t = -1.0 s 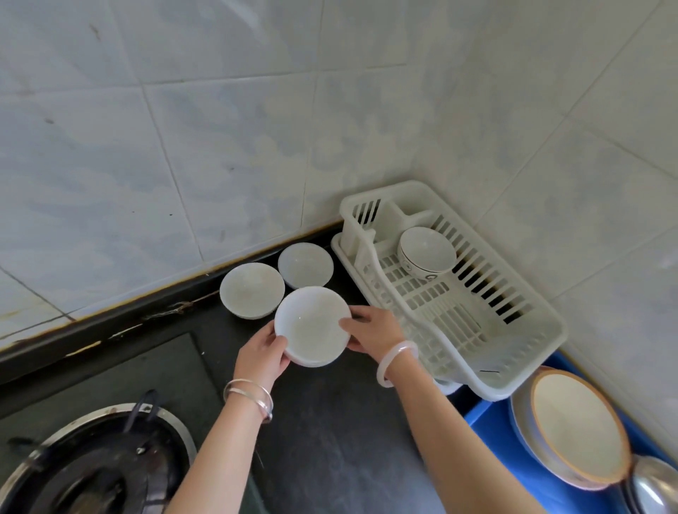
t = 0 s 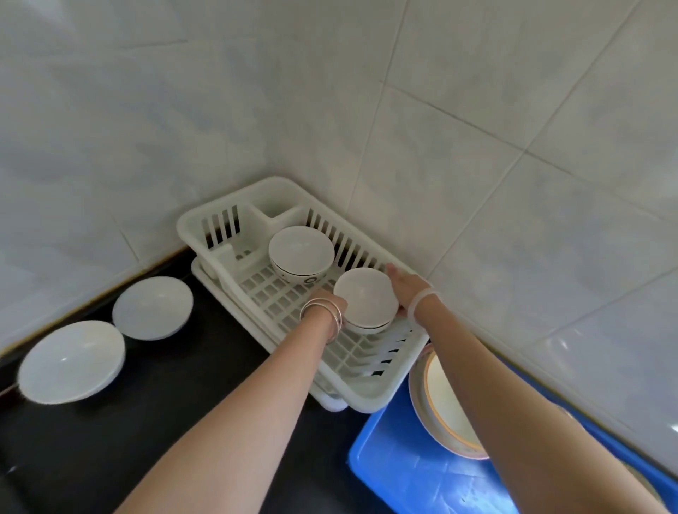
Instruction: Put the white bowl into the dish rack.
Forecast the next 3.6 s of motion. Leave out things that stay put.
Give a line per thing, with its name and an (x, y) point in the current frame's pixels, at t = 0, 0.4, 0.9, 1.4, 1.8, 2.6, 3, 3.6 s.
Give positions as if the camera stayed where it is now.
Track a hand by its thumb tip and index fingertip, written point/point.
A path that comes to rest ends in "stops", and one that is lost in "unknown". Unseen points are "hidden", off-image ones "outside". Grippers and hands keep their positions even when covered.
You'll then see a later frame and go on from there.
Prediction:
white bowl: (72, 362) (72, 362) (72, 362) (72, 362) (72, 362) (79, 363) (85, 372) (93, 371)
white bowl: (153, 308) (153, 308) (153, 308) (153, 308) (153, 308) (112, 313) (67, 355) (87, 351)
left hand: (340, 308)/(341, 305) (339, 312)/(342, 307) (348, 303)/(346, 300) (259, 307)/(263, 293) (85, 393)/(62, 376) (53, 391)/(39, 375) (28, 378)/(34, 370) (41, 374)/(41, 354)
right hand: (386, 260)/(386, 282) (380, 273)/(388, 293) (390, 281)/(395, 292) (304, 300)/(296, 304) (194, 317)/(198, 322) (156, 317)/(144, 323) (114, 342)/(109, 348) (118, 344)/(126, 327)

